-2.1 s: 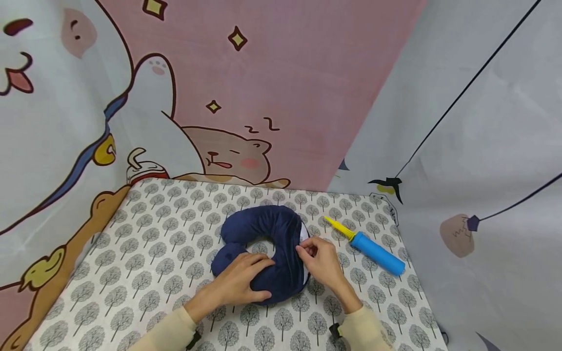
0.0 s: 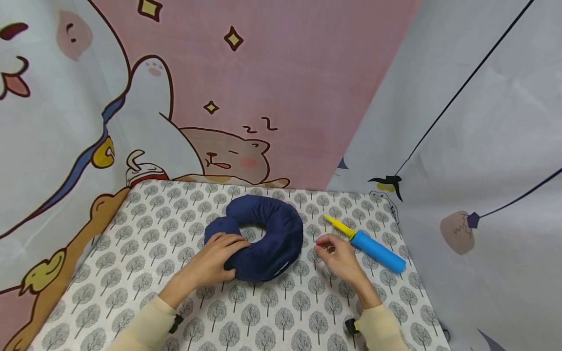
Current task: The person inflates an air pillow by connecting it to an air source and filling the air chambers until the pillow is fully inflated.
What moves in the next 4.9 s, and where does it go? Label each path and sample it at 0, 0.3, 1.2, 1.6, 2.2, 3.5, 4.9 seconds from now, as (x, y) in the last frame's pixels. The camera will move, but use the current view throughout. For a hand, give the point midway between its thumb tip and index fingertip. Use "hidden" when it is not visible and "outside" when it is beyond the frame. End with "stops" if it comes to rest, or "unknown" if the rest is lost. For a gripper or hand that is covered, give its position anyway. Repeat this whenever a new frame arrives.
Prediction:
left hand: (250, 258) (231, 245) (227, 245) (258, 228) (297, 219) (300, 220) (300, 227)
right hand: (322, 245) (317, 244) (302, 230) (304, 232) (305, 230) (304, 225) (300, 232)

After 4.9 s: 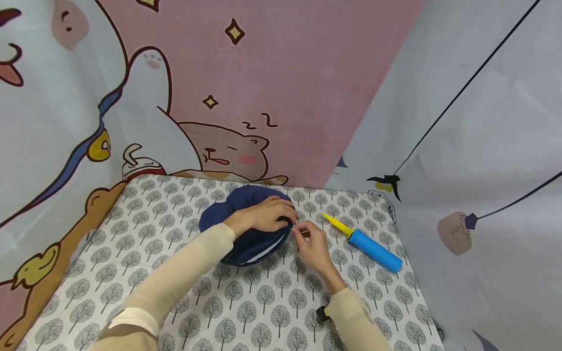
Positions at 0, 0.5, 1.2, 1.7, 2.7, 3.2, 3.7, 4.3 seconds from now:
navy blue U-shaped neck pillow: (250, 228) (250, 228) (249, 221) (253, 222) (253, 222) (254, 218) (254, 213) (256, 213)
left hand: (299, 225) (297, 229) (298, 206) (299, 217) (298, 226) (300, 214) (300, 203) (303, 200)
right hand: (298, 231) (298, 232) (293, 237) (298, 232) (300, 232) (295, 239) stops

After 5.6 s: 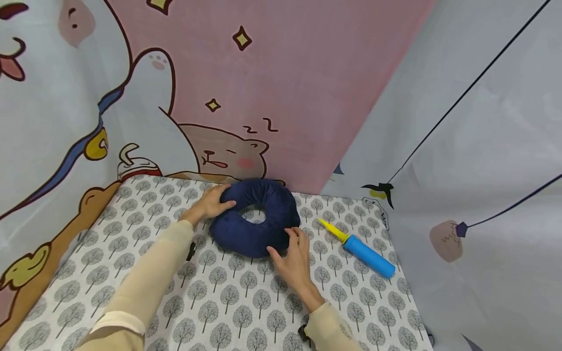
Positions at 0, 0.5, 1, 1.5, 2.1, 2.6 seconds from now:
navy blue U-shaped neck pillow: (258, 218) (259, 219) (262, 224) (262, 232) stops
left hand: (239, 192) (239, 193) (231, 214) (227, 227) (241, 209) (241, 210)
right hand: (283, 239) (289, 239) (307, 228) (309, 230) (304, 240) (303, 239)

